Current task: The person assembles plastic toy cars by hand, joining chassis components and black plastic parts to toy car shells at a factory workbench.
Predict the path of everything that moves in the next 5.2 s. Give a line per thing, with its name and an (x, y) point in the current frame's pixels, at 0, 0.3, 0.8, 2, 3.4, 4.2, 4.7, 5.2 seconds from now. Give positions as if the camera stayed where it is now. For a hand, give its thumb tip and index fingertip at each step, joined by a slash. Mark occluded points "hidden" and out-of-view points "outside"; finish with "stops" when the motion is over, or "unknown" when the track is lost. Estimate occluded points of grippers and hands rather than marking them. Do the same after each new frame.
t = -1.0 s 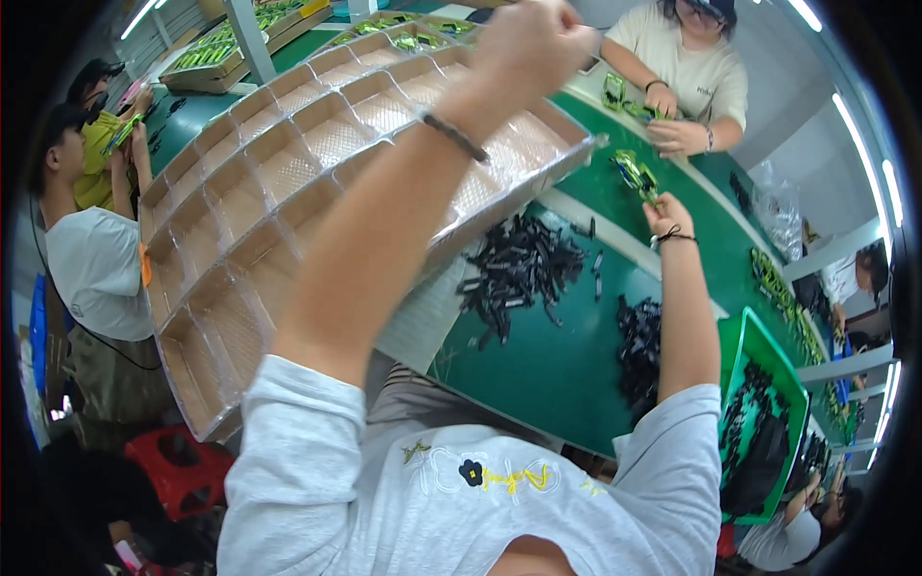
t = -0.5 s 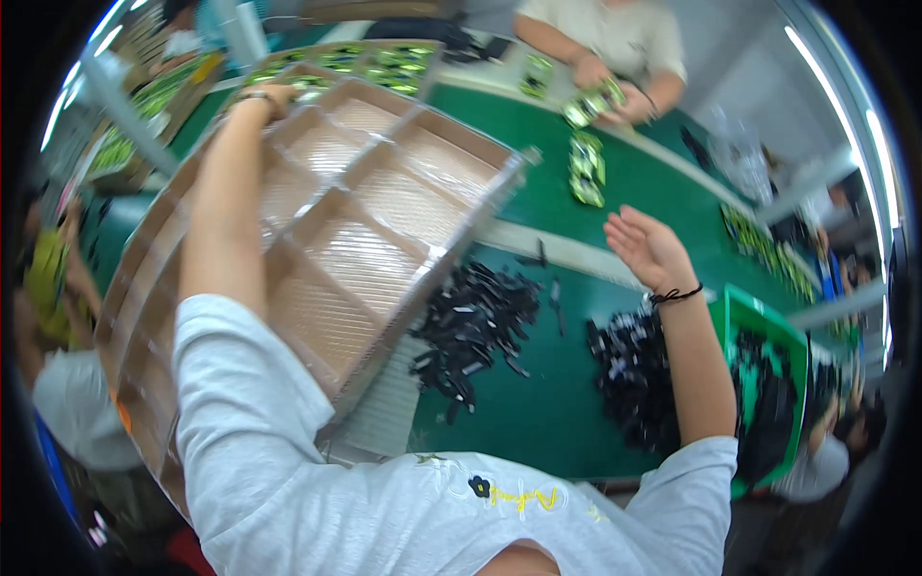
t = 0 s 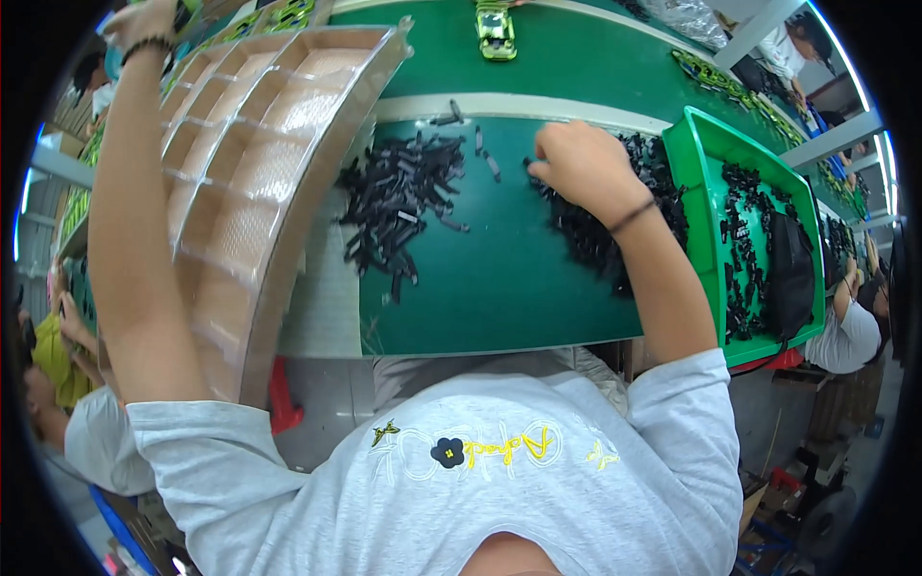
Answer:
lime green toy car shell: (182, 14) (245, 33) (458, 152) (450, 194) (421, 157) (445, 178) (446, 175) (470, 194)
small black plastic part: hidden (525, 165) (498, 127) (446, 187) hidden hidden hidden hidden
narrow black plastic strip: hidden hidden hidden hidden (494, 167) (502, 181) (496, 184) (462, 134)
left hand: (155, 18)/outside outside (422, 120)/(466, 114) (404, 114)/(469, 158) (406, 136)/(399, 114) (429, 146)/(419, 129) (429, 145)/(416, 130) (456, 162)/(444, 151)
right hand: (543, 167)/(552, 157) (526, 176)/(531, 160) (525, 136)/(513, 118) (475, 213)/(455, 200) (509, 157)/(503, 136) (515, 182)/(518, 175) (520, 187)/(509, 181) (494, 136)/(477, 126)

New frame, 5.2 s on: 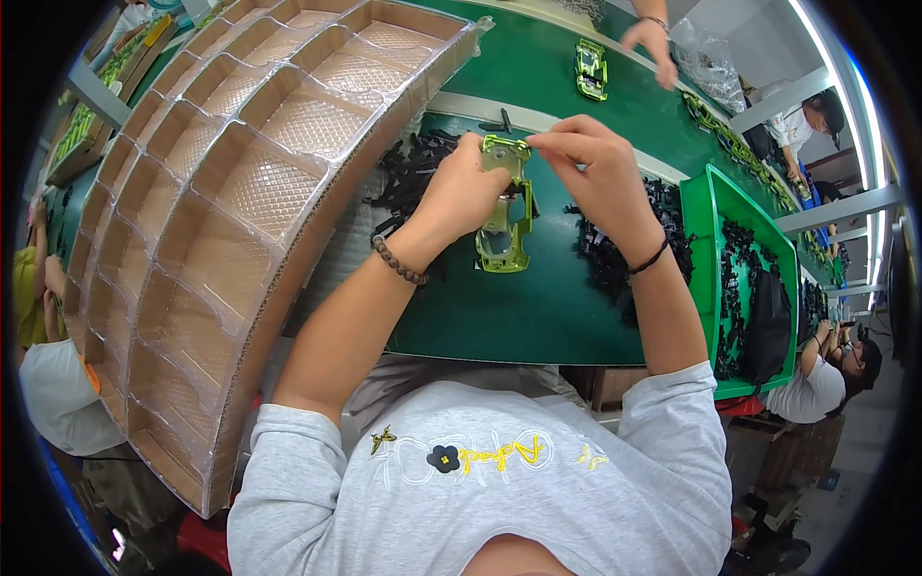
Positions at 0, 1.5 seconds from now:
lime green toy car shell: (504, 203) (543, 43)
left hand: (500, 169)/(486, 156) (153, 480)/(138, 461)
right hand: (549, 153)/(537, 140) (538, 54)/(532, 54)

